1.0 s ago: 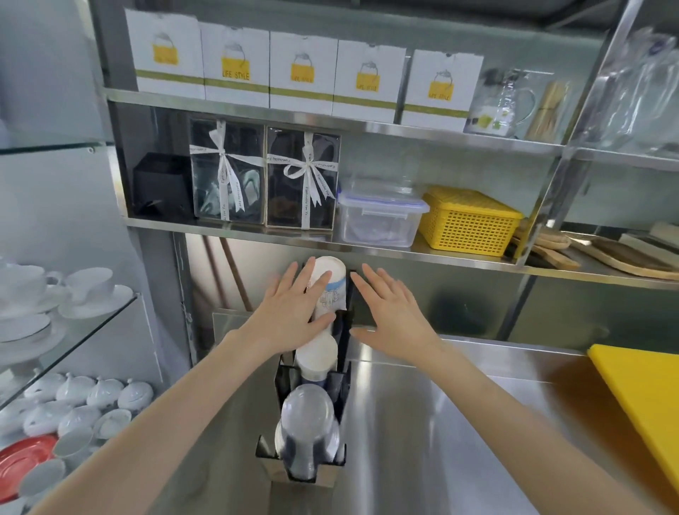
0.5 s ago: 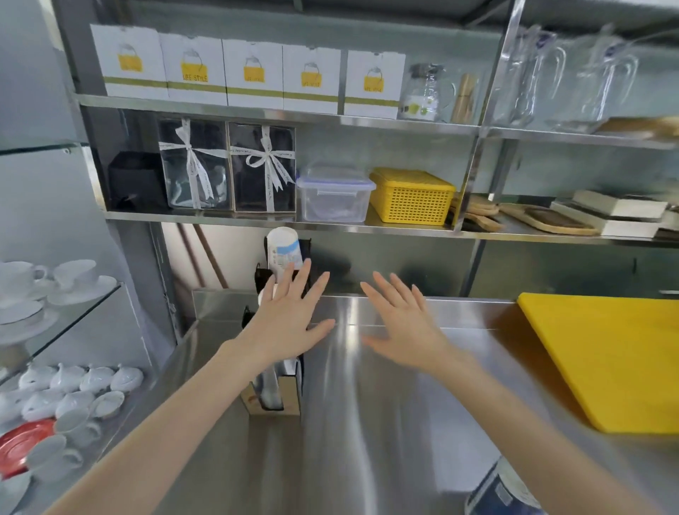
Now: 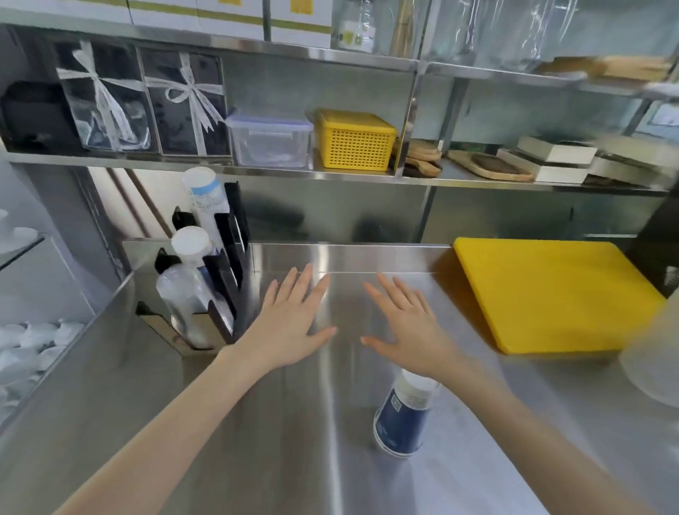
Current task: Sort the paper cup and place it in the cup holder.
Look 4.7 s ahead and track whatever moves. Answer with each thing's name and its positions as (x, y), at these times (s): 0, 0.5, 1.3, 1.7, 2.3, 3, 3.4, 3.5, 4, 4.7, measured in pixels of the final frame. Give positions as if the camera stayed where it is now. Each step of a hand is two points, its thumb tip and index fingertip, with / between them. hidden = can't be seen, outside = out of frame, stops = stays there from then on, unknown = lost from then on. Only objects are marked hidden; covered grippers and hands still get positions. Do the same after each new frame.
stack of dark blue and white paper cups: (405, 411) (405, 411) (404, 401) (380, 381) (279, 307) (186, 207) (179, 199) (182, 203) (191, 235) (187, 244)
left hand: (340, 324)/(330, 270) (402, 413)/(379, 347) (410, 437)/(383, 399) (384, 414)/(355, 378) (275, 348)/(247, 305) (176, 246)/(153, 202) (177, 233)/(159, 199) (180, 236)/(164, 204) (189, 251)/(178, 221) (185, 239)/(182, 212)
right hand: (361, 332)/(366, 277) (415, 405)/(430, 336) (413, 423)/(418, 374) (388, 402)/(395, 354) (273, 337)/(295, 281) (171, 232)/(202, 182) (170, 218)/(193, 176) (172, 221)/(194, 180) (189, 247)/(205, 208) (202, 253)/(203, 216)

